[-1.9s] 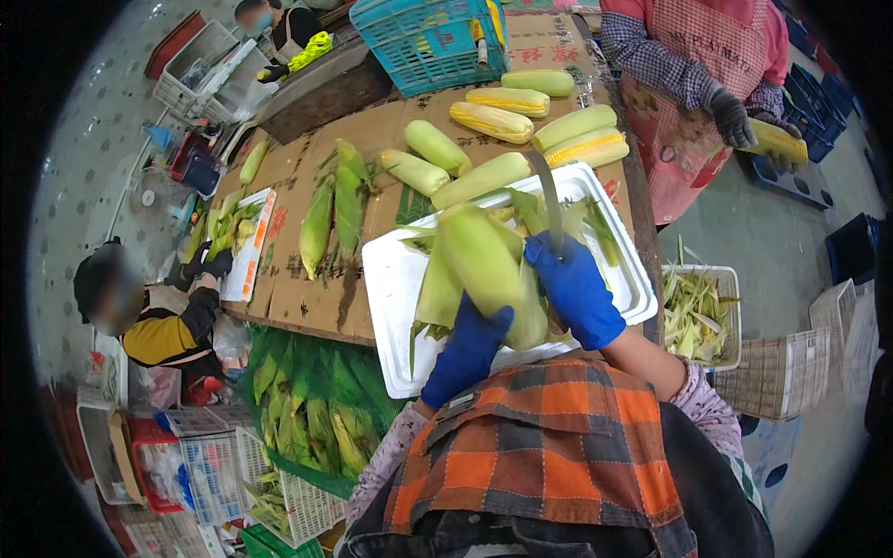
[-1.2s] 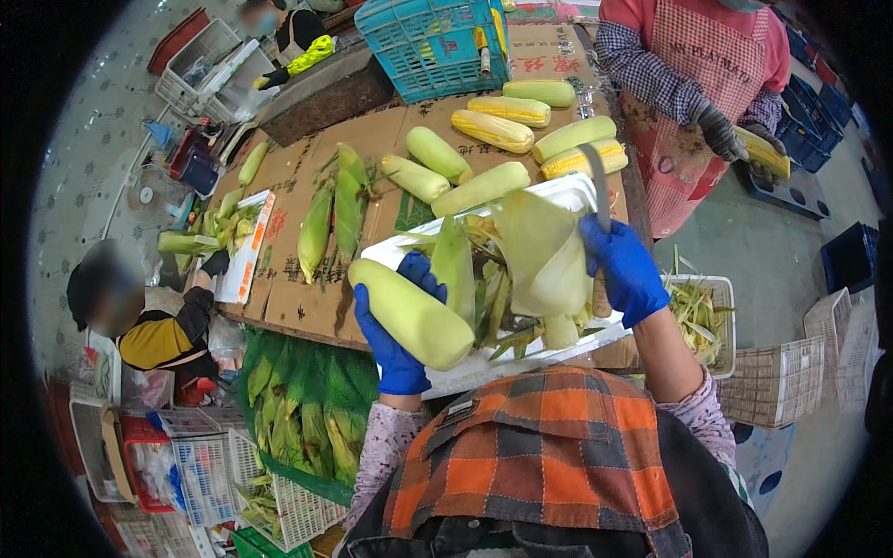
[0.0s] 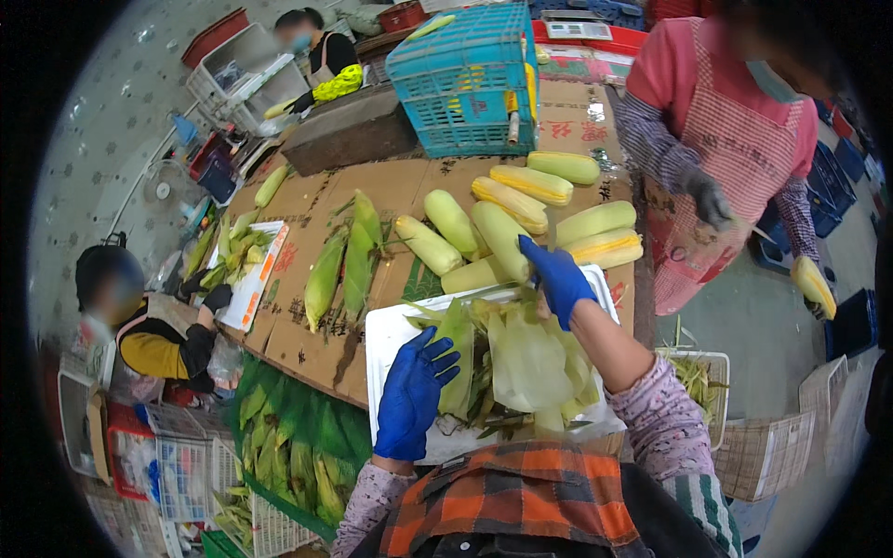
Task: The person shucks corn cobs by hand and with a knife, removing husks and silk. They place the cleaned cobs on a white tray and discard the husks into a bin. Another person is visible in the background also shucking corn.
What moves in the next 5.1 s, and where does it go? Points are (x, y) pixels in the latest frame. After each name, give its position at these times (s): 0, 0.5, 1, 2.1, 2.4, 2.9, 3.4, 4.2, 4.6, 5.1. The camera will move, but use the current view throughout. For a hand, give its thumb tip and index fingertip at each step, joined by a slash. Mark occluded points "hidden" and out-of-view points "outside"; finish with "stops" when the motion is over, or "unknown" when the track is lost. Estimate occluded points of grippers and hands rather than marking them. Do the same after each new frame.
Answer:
pale green corn cob: (505, 241) (452, 214) stops
white foam tray: (491, 365) (496, 368) (502, 370) (691, 470) (712, 481) (725, 446) (739, 419) (645, 374) (486, 382) (471, 338)
curved knife with wooden handle: (583, 314) (600, 269) (637, 350) hidden hidden hidden hidden hidden hidden hidden
left hand: (408, 349)/(433, 331) (410, 370)/(374, 347) (389, 394)/(363, 378) (510, 405)/(514, 377) (493, 408)/(495, 384) (466, 420)/(467, 398) (481, 417)/(480, 396) (462, 405)/(471, 391) (389, 438)/(364, 426) (374, 363)/(338, 354)
right hand: (521, 239)/(523, 256) (582, 289)/(583, 285) (612, 377)/(615, 367) outside (729, 537)/(725, 537) (736, 445)/(750, 456) (740, 443)/(765, 430) (743, 473)/(736, 464) (621, 398)/(624, 384) (601, 356)/(609, 347)

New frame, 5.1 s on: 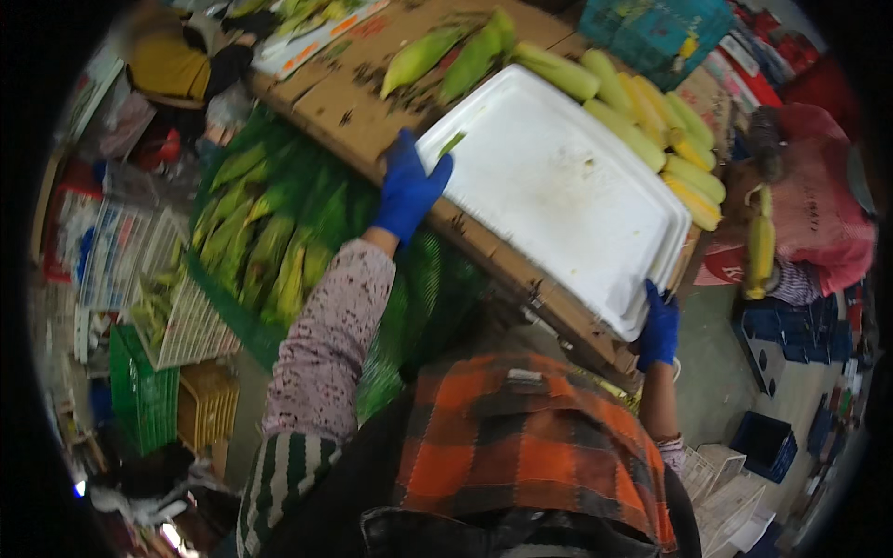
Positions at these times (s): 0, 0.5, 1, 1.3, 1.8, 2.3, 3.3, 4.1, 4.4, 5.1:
curved knife with wooden handle: hidden (711, 324) (617, 312) (598, 296) (640, 256) (616, 242) (608, 230) (599, 228) (606, 224) (615, 233)
green ear of corn: hidden (297, 263) (299, 285) (269, 289) (551, 160) (567, 209) (567, 219) (592, 171) (556, 135) (526, 143)
left hand: (448, 160)/(404, 133) (309, 283)/(304, 289) (311, 313)/(296, 291) (296, 312)/(266, 292) (541, 198)/(535, 136) (577, 234)/(570, 195) (576, 233)/(576, 204) (604, 208)/(587, 146) (560, 136)/(540, 107) (524, 177)/(525, 116)
right hand: (651, 286)/(654, 284) (694, 318)/(691, 303) (609, 321)/(588, 302) (583, 310)/(562, 303) (621, 270)/(618, 257) (612, 258)/(614, 263) (602, 257)/(612, 253) (597, 252)/(603, 252) (604, 249)/(608, 254) (606, 252)/(612, 255)

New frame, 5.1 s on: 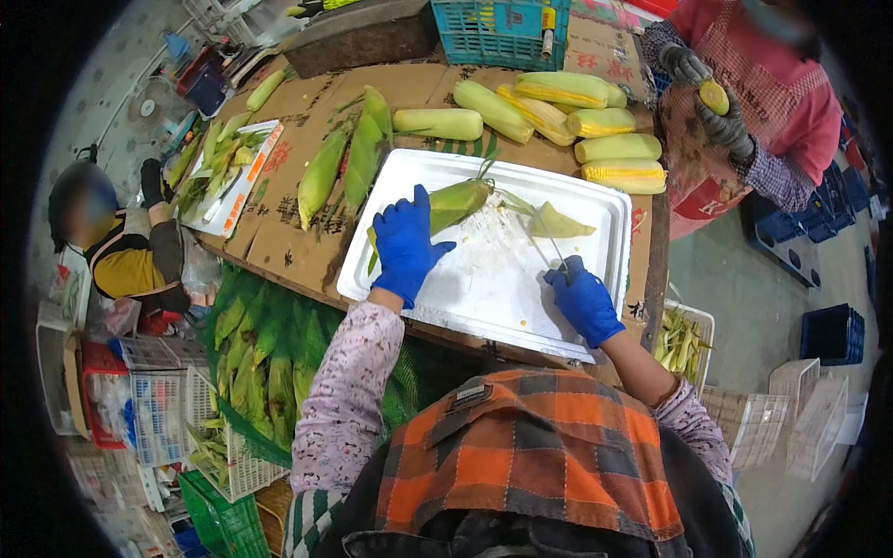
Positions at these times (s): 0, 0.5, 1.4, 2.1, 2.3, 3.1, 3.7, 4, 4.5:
curved knife with wooden handle: (554, 251) (523, 259) (518, 248) (516, 274) (491, 277) (567, 251) (542, 248) (553, 228) (577, 225)
green ear of corn: (433, 213) (456, 253) (457, 253) (458, 314) (469, 325) (472, 286) (500, 291) (528, 292) (523, 288)
left hand: (447, 244)/(419, 189) (483, 272)/(458, 227) (480, 268)/(456, 234) (450, 289)/(480, 290) (455, 305)/(484, 299) (471, 255)/(476, 255) (512, 298)/(498, 257) (507, 295)/(506, 264) (532, 308)/(519, 262)
right hand: (551, 275)/(562, 273) (521, 281)/(531, 280) (520, 272)/(530, 266) (521, 294)/(530, 283) (515, 300)/(519, 283) (541, 289)/(553, 288) (515, 295)/(525, 272) (522, 271)/(533, 249) (539, 257)/(542, 251)

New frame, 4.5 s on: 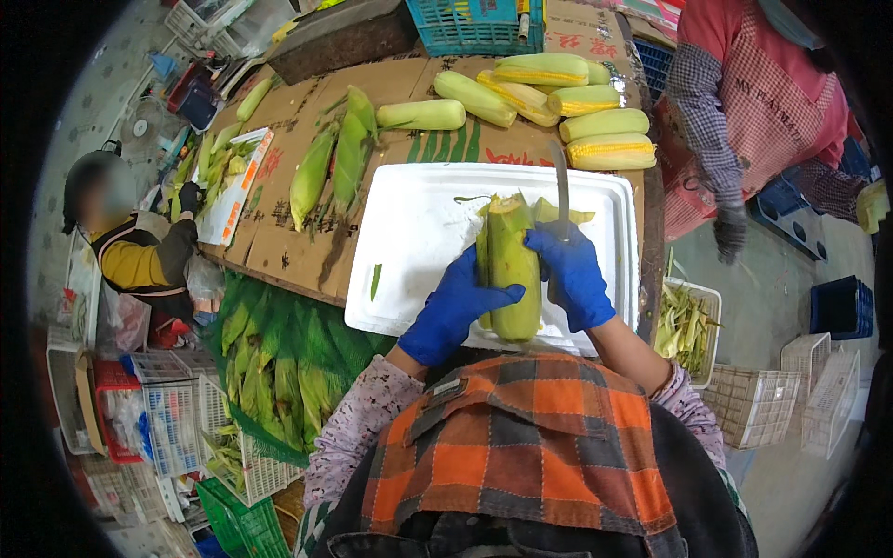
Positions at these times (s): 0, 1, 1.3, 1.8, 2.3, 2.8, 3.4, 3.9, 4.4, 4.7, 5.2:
curved knife with wooden handle: (562, 202) (531, 202) (544, 198) (552, 202) (561, 214) (622, 193) (613, 206) (585, 207) (587, 191) (566, 197) (665, 199)
green ear of corn: (512, 269) (510, 255) (514, 255) (521, 266) (524, 269) (565, 256) (551, 255) (520, 240) (531, 253) (518, 261) (581, 230)
bunch of green corn husks: hidden hidden hidden hidden (489, 246) (513, 241) (491, 206) stops
thin pale husk leaf: hidden hidden hidden hidden hidden hidden hidden hidden hidden (495, 243) (429, 278)
left hand: (522, 289)/(508, 244) (503, 266)/(493, 219) (512, 267)/(508, 233) (521, 271)/(511, 236) (498, 259)/(503, 227) (505, 245)/(513, 214) (523, 270)/(517, 238) (504, 260)/(518, 248) (521, 286)/(519, 259) (507, 232)/(488, 206) (354, 232)/(362, 231)
right hand: (525, 237)/(529, 232) (490, 264)/(522, 221) (501, 253)/(513, 220) (508, 270)/(528, 224) (521, 277)/(532, 231) (570, 233)/(582, 211) (591, 212)/(559, 193) (550, 209)/(543, 215) (553, 196)/(550, 204) (519, 237)/(526, 209) (655, 195)/(615, 171)

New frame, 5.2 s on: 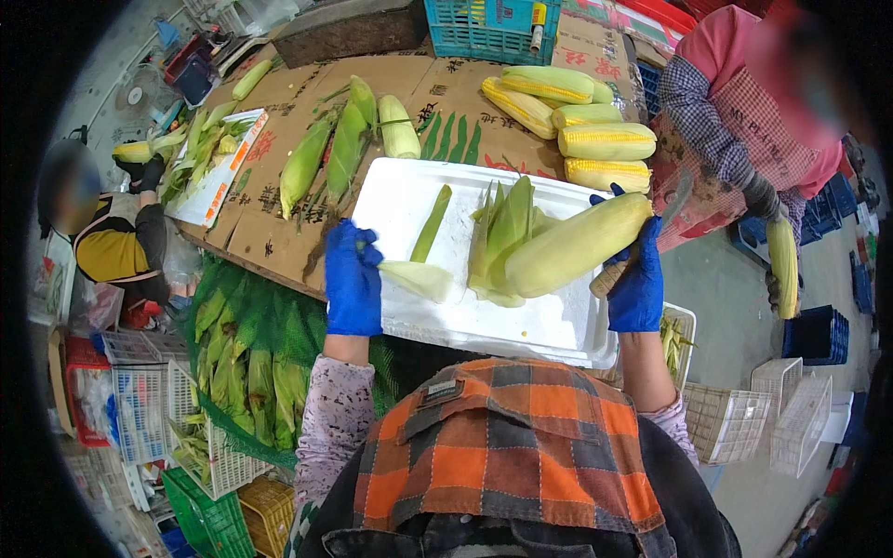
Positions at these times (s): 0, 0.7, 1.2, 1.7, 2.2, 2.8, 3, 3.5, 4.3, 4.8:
curved knife with wooden handle: (661, 223) (608, 223) (618, 213) (570, 241) (573, 249) (571, 240) (562, 252) (500, 92) (483, 124) (537, 244)
green ear of corn: (578, 246) (536, 256) (539, 276) (529, 262) (541, 253) (533, 238) (531, 250) (479, 114) (455, 143) (455, 143)
yellowish green ear of corn: hidden hidden hidden hidden hidden hidden hidden hidden (287, 388) (262, 381)
thin pale husk leaf: (416, 279) hidden hidden hidden hidden hidden (471, 327) stops
light green husk leaf: hidden hidden (528, 239) (484, 219) (451, 244) stops
left hand: (348, 226)/(356, 225) (485, 237)/(498, 245) (517, 285)/(505, 238) (487, 258)/(488, 249) (517, 284)/(515, 261) (503, 292)/(491, 245) (495, 289)/(504, 261) (403, 261)/(384, 238) (318, 380)/(300, 371) (289, 388)/(267, 394)
right hand: (653, 219)/(616, 192) (591, 219)/(575, 225) (593, 228)/(576, 218) (523, 264)/(533, 232) (559, 248)/(543, 224) (537, 249)/(533, 230) (539, 252)/(526, 236) (471, 142)/(492, 108) (480, 155)/(464, 148) (518, 259)/(506, 254)

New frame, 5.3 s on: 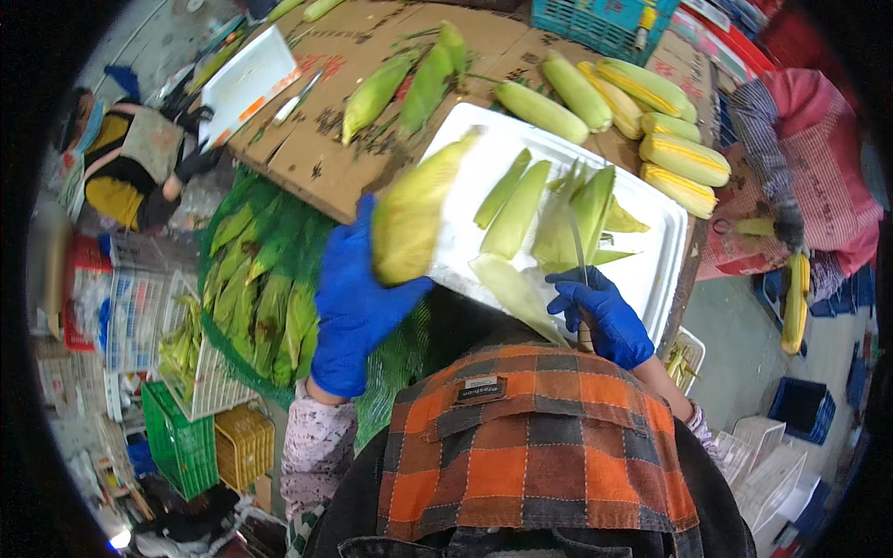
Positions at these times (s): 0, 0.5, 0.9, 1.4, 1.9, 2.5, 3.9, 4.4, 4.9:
curved knife with wooden handle: (580, 269) (619, 264) (576, 229) (567, 230) (569, 223) (566, 222) (567, 215) (562, 224) (561, 216)
yellowish green ear of corn: (414, 212) (536, 211) (535, 210) (537, 218) (536, 208) (531, 203) (530, 196) (526, 196) (514, 131)
left hand: (420, 276)/(368, 199) (543, 248)/(520, 182) (540, 249)/(517, 201) (540, 256)/(521, 207) (538, 247)/(519, 200) (536, 238)/(516, 180) (536, 225)/(518, 182) (537, 225)/(518, 188) (565, 185)/(516, 93)
right hand: (563, 285)/(554, 279) (606, 292)/(601, 271) (578, 255)/(582, 256) (565, 245)/(572, 238) (571, 248)/(578, 240) (566, 243)/(569, 236) (568, 233)/(581, 239) (555, 238)/(569, 244) (557, 230)/(567, 234)

